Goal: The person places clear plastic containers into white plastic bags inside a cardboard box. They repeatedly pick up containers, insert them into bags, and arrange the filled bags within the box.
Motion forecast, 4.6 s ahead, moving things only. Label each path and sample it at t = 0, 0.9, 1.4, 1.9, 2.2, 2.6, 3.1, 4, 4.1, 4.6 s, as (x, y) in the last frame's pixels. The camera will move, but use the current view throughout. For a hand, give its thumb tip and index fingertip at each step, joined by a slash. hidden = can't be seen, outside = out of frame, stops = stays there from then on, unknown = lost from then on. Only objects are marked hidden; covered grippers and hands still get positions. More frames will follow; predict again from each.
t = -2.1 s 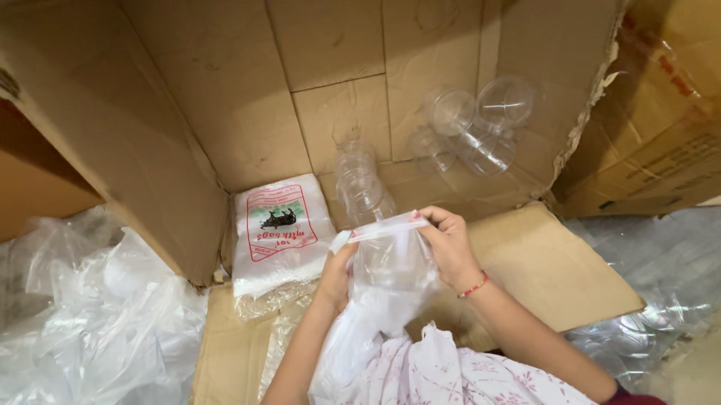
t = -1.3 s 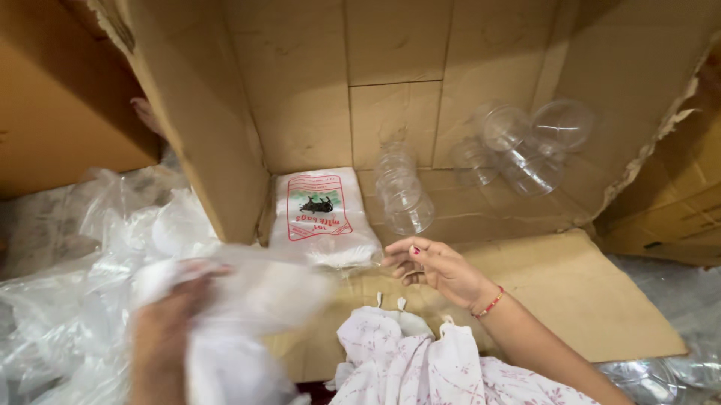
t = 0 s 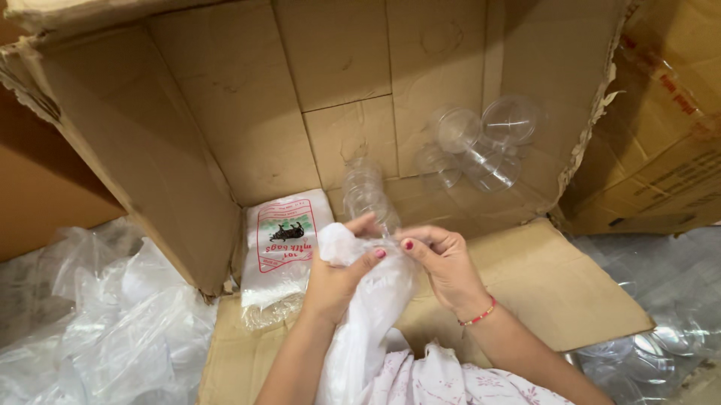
bunch of white plastic bags: (363, 309) (355, 325) (368, 283) (361, 313) (298, 328) hidden hidden (291, 311) (323, 299) (355, 293)
clear plastic container: (373, 214) (373, 214) (374, 219) (390, 263) (323, 301) hidden hidden hidden hidden hidden
clear plastic container: (438, 165) (438, 165) (438, 165) (438, 165) (438, 165) (438, 165) (434, 150) (372, 218) (368, 217) (364, 210)
left hand: (378, 256)/(371, 223) (347, 271)/(346, 264) (354, 213)/(344, 214) (342, 241)/(349, 240) (260, 280)/(273, 275) unknown
right hand: (411, 243)/(406, 236) (443, 241)/(439, 243) (395, 199)/(391, 192) (404, 224)/(390, 222) (371, 264)/(349, 269) (410, 216)/(416, 184) (430, 183)/(417, 155) (370, 224)/(368, 192) (371, 225)/(363, 203) (390, 228)/(384, 214)

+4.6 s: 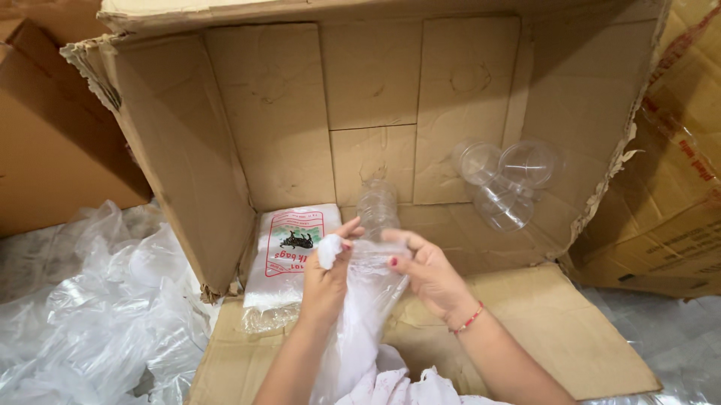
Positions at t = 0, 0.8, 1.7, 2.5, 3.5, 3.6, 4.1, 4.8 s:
bunch of white plastic bags: (358, 315) (368, 332) (380, 282) (384, 292) hidden hidden (353, 293) (360, 327)
clear plastic container: (379, 231) (379, 231) (385, 242) (392, 277) hidden hidden hidden hidden
clear plastic container: (478, 163) (478, 163) (478, 163) (478, 163) (478, 163) (478, 163) (470, 161) (411, 226)
wide clear plastic container: (527, 165) (527, 165) (527, 165) (527, 165) (525, 163) (524, 161) (507, 151) (507, 151)
left hand: (350, 245)/(355, 223) (348, 277)/(366, 280) (363, 232)/(357, 228) (366, 243)/(376, 244) unknown
right hand: (401, 255)/(397, 240) (429, 253)/(426, 275) (408, 230)/(404, 225) (408, 257)/(387, 260) (507, 180)/(541, 153) (519, 174)/(542, 146) (473, 174)/(475, 134) (420, 237)/(427, 197)

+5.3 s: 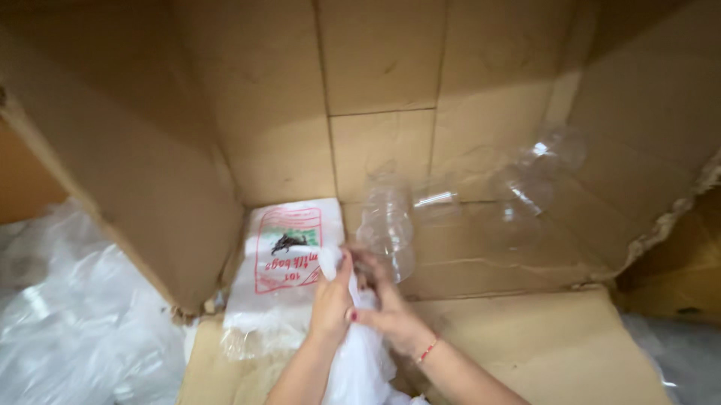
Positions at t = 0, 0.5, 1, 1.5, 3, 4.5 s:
bunch of white plastic bags: (358, 343) (303, 324) (378, 334) (377, 343) (355, 342) (254, 338)
clear plastic container: (434, 200) (434, 200) (434, 200) (434, 200) (434, 200) (384, 258)
left hand: (341, 257)/(353, 257) (275, 272)/(270, 249) (373, 270)/(370, 244) (358, 262)/(363, 264) (344, 255)/(349, 260) (272, 311)/(277, 282)
right hand: (359, 316)/(361, 267) (323, 365)/(313, 347) (405, 257)/(404, 250) (404, 262)/(404, 265) (392, 274)/(372, 272) (393, 258)/(395, 229)

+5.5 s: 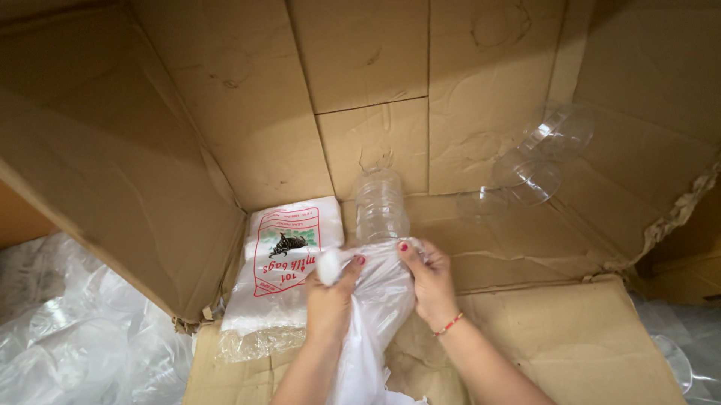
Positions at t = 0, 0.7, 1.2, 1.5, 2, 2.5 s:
bunch of white plastic bags: (370, 321) (373, 326) (370, 328) (374, 328) (372, 335) (375, 321)
clear plastic container: (383, 231) (383, 231) (383, 231) (383, 231) (383, 231) (389, 244)
left hand: (360, 262)/(354, 246) (370, 273)/(358, 255) (370, 271)/(362, 250) (368, 261)/(361, 248) (358, 258)/(362, 258) (351, 243)/(344, 233)
right hand: (400, 249)/(396, 249) (408, 251)/(406, 251) (409, 252)/(406, 251) (409, 255)/(407, 257) (420, 251)/(418, 256) (426, 231)/(429, 229)

